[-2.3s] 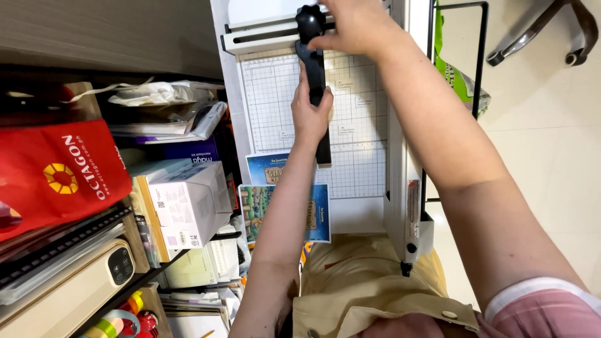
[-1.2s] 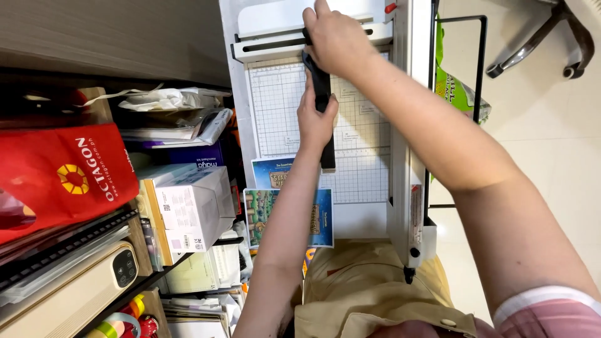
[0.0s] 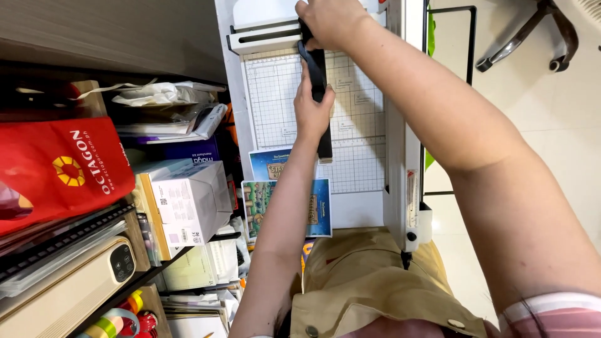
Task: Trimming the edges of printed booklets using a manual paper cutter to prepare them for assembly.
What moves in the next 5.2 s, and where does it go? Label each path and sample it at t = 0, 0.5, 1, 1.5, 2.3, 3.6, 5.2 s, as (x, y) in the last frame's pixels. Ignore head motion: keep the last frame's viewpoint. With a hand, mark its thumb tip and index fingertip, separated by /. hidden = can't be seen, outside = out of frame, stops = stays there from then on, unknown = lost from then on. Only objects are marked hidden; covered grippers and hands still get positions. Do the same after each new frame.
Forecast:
illustrated booklet with white margins: (286, 208) (286, 208) (286, 208) (283, 219) (276, 237) (268, 232) (269, 254)
black star-shaped locking knob: (313, 20) (312, 21) (310, 23) (307, 31) stops
left hand: (329, 86)/(302, 60) (330, 94)/(308, 71) (257, 157)/(247, 146) (252, 198)/(246, 190) (245, 234)/(237, 230) (256, 225)/(244, 217) (260, 235)/(238, 222)

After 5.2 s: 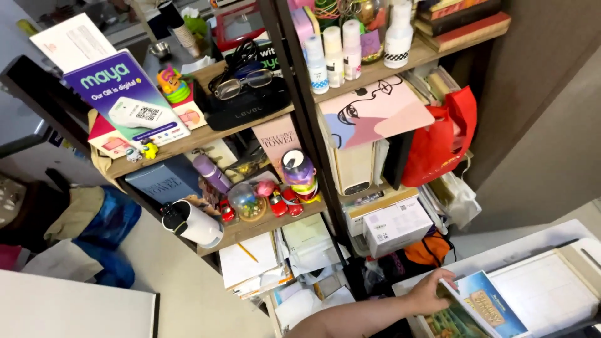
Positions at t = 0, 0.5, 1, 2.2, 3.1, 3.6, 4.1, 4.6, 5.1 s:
illustrated booklet with white margins: (460, 315) (452, 310) (480, 331) (485, 321) (484, 321) (476, 317) (479, 319) (477, 319) outside
left hand: (454, 300)/(454, 277) (448, 296)/(445, 293) (453, 306)/(452, 294) (452, 290)/(455, 288) (460, 307)/(455, 292) (461, 307)/(454, 294) (461, 307)/(454, 293) (456, 300)/(453, 292) (531, 330)/(527, 312)

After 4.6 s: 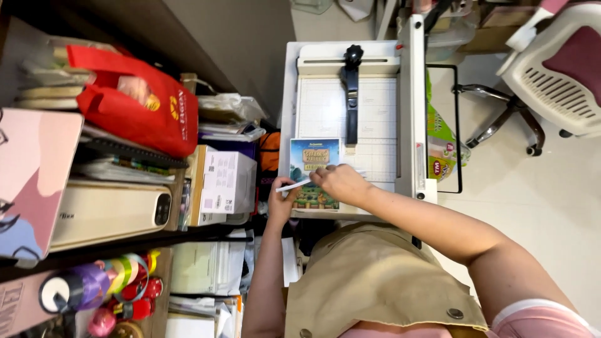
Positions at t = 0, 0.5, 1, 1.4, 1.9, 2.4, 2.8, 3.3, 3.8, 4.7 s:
illustrated booklet with white margins: (315, 180) (348, 147) (374, 160) (371, 167) (358, 165) (335, 154) (340, 159) (361, 166) (407, 173) (442, 136)
black clamp crank handle: (417, 242) (417, 242) (417, 242) (417, 242) (417, 236) (429, 229) (427, 230) (413, 239) (401, 240) (401, 240)
left hand: (298, 184)/(292, 182) (328, 158)/(319, 148) (351, 170)/(345, 157) (346, 175)/(345, 170) (336, 170)/(336, 160) (316, 165)/(317, 153) (319, 166)/(320, 154) (337, 169)/(340, 159) (384, 171)/(386, 164) (371, 163)/(369, 161)
right hand: (323, 179)/(317, 177) (372, 145)/(369, 134) (399, 153)/(393, 145) (403, 154)/(398, 152) (429, 223)/(413, 235) (420, 241)/(419, 244) (419, 245)/(429, 248) (421, 250)/(422, 251) (438, 175)/(431, 169) (458, 131)/(455, 128)

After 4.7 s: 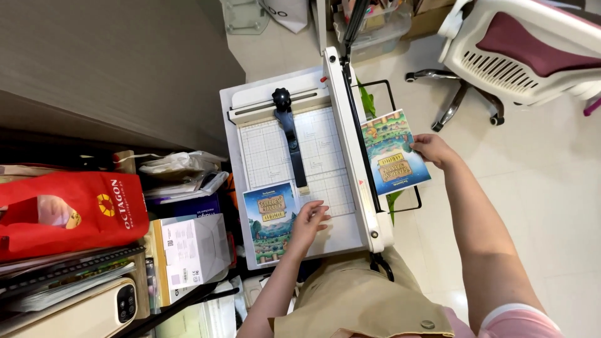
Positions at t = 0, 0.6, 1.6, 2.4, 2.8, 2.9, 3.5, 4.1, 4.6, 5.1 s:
illustrated booklet with white margins: (393, 152) (383, 137) (345, 149) (339, 149) (330, 151) stops
left hand: (323, 207)/(323, 201) (332, 182)/(332, 176) (329, 155)/(331, 142) (328, 157)/(322, 135) (347, 186)/(336, 149) (347, 188)/(340, 152) (347, 185)/(345, 164) (348, 185)/(343, 164) (345, 185)/(339, 166) (343, 186)/(338, 165)
right hand: (406, 145)/(403, 142) (399, 134)/(398, 131) (369, 147)/(372, 143) (366, 144)/(369, 138) (360, 141)/(358, 137) (359, 141)/(359, 137) (357, 142)/(359, 137) (353, 146)/(356, 141) (357, 143)/(354, 141) (360, 141)/(355, 140)

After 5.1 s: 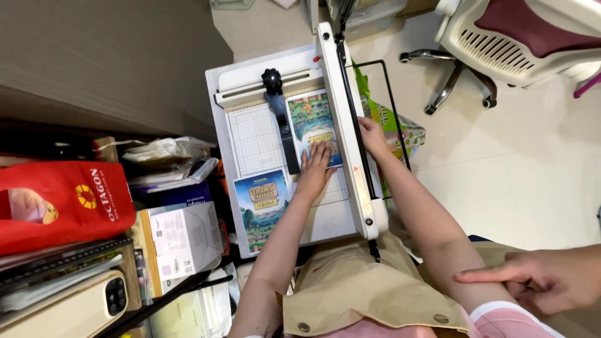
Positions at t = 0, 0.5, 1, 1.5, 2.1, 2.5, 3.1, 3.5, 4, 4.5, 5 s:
left hand: (337, 167)/(331, 146) (335, 163)/(331, 142) (335, 162)/(330, 141) (339, 160)/(327, 134) (320, 138)/(321, 94) (320, 141)/(321, 97) (319, 140)/(320, 98) (319, 140)/(320, 98) (318, 139)/(320, 95) (318, 138)/(318, 93) (317, 138)/(322, 103)
right hand: (354, 120)/(348, 119) (353, 119)/(348, 116) (353, 119)/(347, 115) (352, 123)/(344, 118) (352, 125)/(345, 117) (350, 132)/(345, 118) (354, 159)/(349, 134) (352, 159)/(346, 134) stops

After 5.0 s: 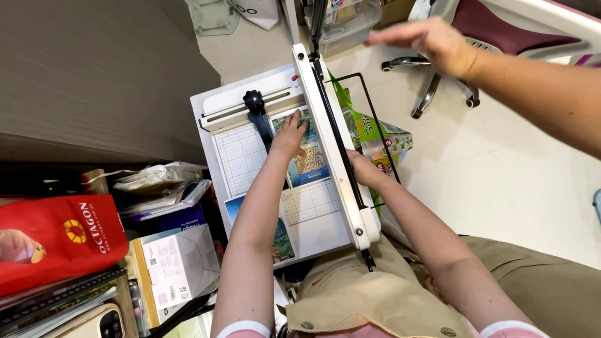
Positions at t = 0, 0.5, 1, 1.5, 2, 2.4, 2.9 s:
left hand: (305, 157)/(308, 122) (316, 172)/(312, 134) (322, 183)/(322, 149) (326, 183)/(321, 150) (329, 182)/(322, 153) (330, 181)/(325, 155) (325, 172)/(322, 153)
right hand: (342, 171)/(331, 155) (341, 169)/(331, 159) (345, 167)/(333, 155) (331, 118)/(326, 115) (323, 83)/(323, 97) stops

